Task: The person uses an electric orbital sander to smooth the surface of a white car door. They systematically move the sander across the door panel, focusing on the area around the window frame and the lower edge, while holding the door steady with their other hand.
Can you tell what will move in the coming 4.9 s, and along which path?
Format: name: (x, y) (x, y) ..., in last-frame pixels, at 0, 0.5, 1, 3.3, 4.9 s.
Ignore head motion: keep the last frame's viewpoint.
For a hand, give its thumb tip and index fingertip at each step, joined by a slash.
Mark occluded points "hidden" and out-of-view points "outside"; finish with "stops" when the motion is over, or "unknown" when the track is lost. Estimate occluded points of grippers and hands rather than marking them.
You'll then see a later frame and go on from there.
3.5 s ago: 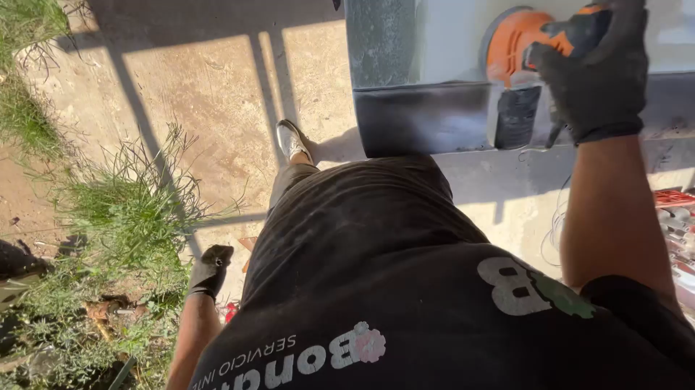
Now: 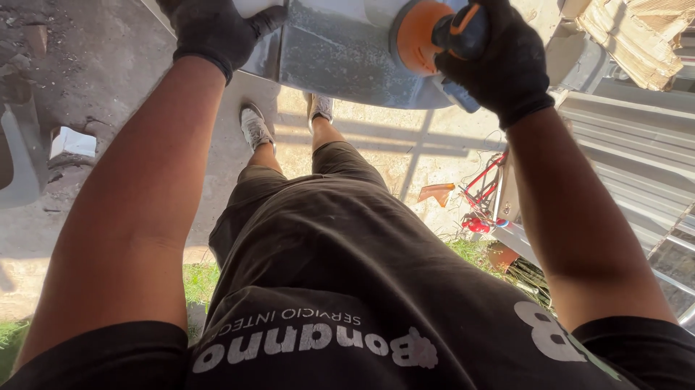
orange and black orbital sander: (440, 38) (432, 44) (433, 54) (428, 14) (359, 88)
right hand: (442, 67)/(464, 23) (431, 74)/(455, 22) (433, 79)/(459, 30) (426, 43)/outside (366, 107)/(384, 44)

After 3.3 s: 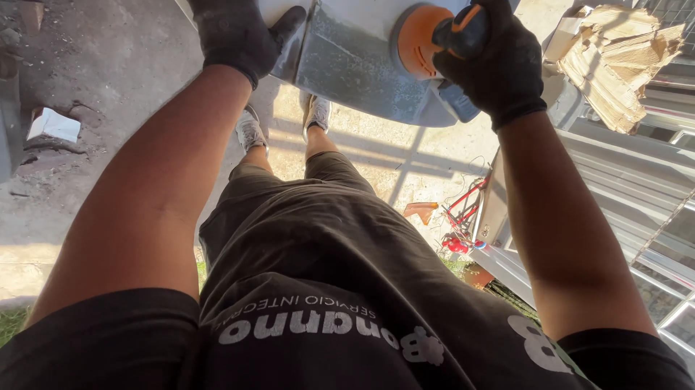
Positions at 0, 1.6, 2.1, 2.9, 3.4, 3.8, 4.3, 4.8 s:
orange and black orbital sander: (443, 40) (374, 100) (391, 68) (358, 100) (356, 88) (402, 107) (359, 70) (357, 64)
black power cord: hidden hidden hidden (457, 123) (474, 135) (473, 119) (456, 130) (426, 124)
right hand: (439, 66)/(469, 17) (379, 120)/(403, 63) (391, 91)/(409, 31) (355, 107)/(390, 54) (342, 109)/(379, 51) (395, 118)/(431, 84) (325, 75)/(381, 45) (464, 101)/(469, 112)

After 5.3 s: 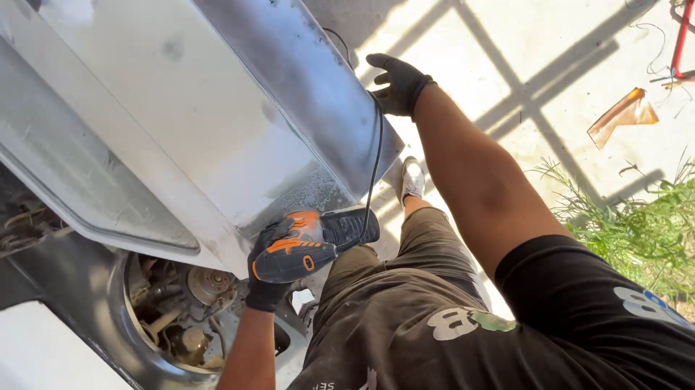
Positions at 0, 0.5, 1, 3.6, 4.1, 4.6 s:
orange and black orbital sander: (302, 249) (288, 221) (323, 225) (227, 260) (225, 253) (253, 295)
black power cord: (378, 152) (426, 119) (537, 201) (232, 296) (229, 305) (245, 317)
left hand: (292, 246)/(284, 226) (252, 220)/(263, 205) (290, 207)/(300, 203) unknown
right hand: (369, 60)/(369, 79) (533, 22)/(527, 10) outside (228, 268)/(230, 248) (223, 260)/(231, 242) (248, 306)/(263, 289)

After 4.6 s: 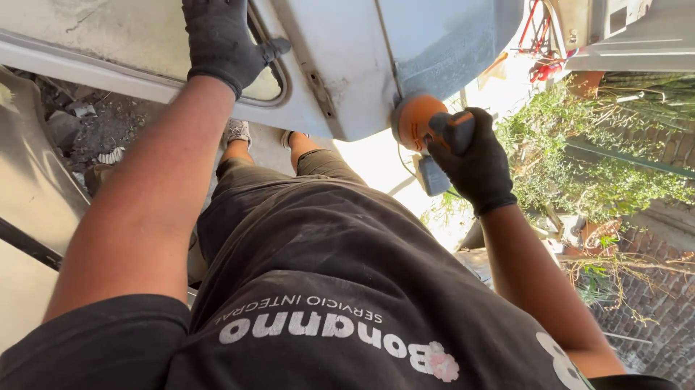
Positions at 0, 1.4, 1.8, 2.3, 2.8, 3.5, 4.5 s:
orange and black orbital sander: (434, 129) (420, 77) (429, 71) (459, 55) (432, 79) (451, 61) (420, 69)
black power cord: (403, 163) (396, 147) (412, 132) (423, 134) (422, 133) (420, 132) hidden
right hand: (430, 141)/(461, 117) (417, 87)/(452, 36) (432, 77)/(462, 30) (457, 64)/(479, 38) (432, 88)/(462, 59) (447, 72)/(476, 45) (416, 79)/(450, 38)

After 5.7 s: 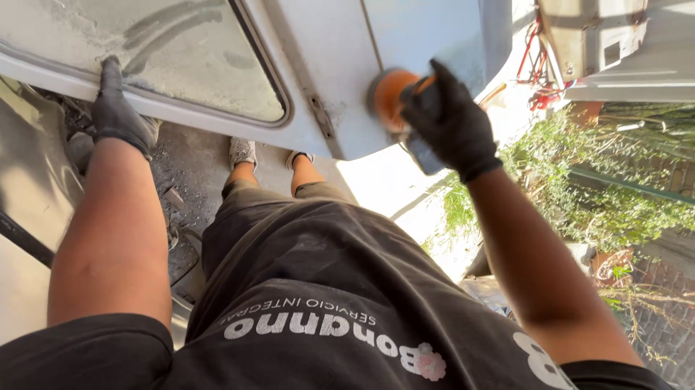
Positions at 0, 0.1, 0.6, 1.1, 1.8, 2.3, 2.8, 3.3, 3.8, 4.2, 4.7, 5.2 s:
orange and black orbital sander: (409, 103) (418, 96) (429, 81) (416, 83) (469, 46) (456, 34) (450, 22) (430, 19) (414, 28) (436, 28) (420, 65) (417, 82)
black power cord: hidden (404, 149) (410, 153) (435, 144) (470, 130) (471, 120) (457, 119) (455, 120) (454, 121) (453, 122) (432, 137) (412, 150)
left hand: (109, 57)/(114, 76) (107, 57)/(113, 78) (109, 58)/(115, 78) (104, 59)/(109, 91) (106, 63)/(117, 85) (111, 61)/(122, 96) (114, 63)/(124, 89) (121, 63)/(119, 91) (125, 64)/(125, 88) (127, 65)/(137, 92) (126, 64)/(130, 93) (128, 64)/(128, 91)
right hand: (411, 104)/(444, 57) (418, 97)/(449, 57) (430, 76)/(462, 42) (417, 85)/(450, 34) (474, 27)/(494, 17) (455, 23)/(478, 3) (449, 15)/outside (432, 14)/outside (416, 19)/outside (435, 27)/outside (424, 67)/(457, 23) (422, 91)/(453, 41)

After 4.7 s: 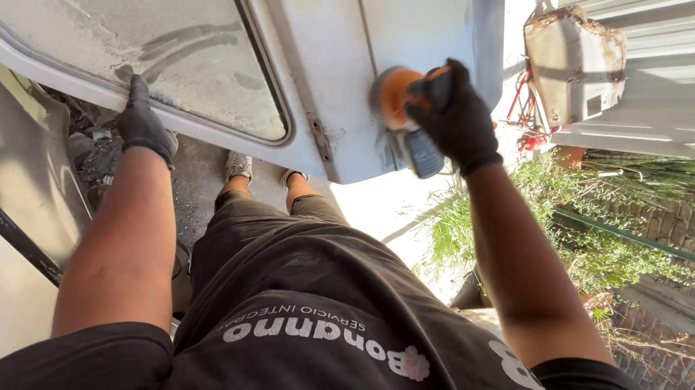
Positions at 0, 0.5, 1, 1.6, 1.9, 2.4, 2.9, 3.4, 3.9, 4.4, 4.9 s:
orange and black orbital sander: (414, 100) (410, 114) (417, 115) (451, 105) (422, 113) (444, 105) (449, 100) (456, 97) (413, 61) (412, 123) (397, 94)
black power cord: (421, 166) (402, 177) (404, 176) (420, 179) (404, 183) (416, 177) (428, 174) (434, 170) (439, 153) (404, 180) hidden
left hand: (133, 74)/(133, 101) (134, 74)/(131, 99) (134, 74)/(131, 99) (139, 76)/(140, 87) (139, 77)/(134, 93) (144, 84)/(139, 99) (149, 94)/(153, 110) (160, 102)/(158, 132) (167, 114)/(163, 113) (174, 110)/(164, 103) (177, 109)/(162, 100)
right hand: (417, 102)/(449, 65) (414, 123)/(445, 81) (419, 124)/(450, 85) (447, 110)/(477, 84) (419, 123)/(452, 87) (441, 114)/(471, 82) (444, 105)/(477, 75) (453, 96)/(479, 76) (412, 58)/(427, 44) (419, 139)/(410, 122) (394, 102)/(415, 64)

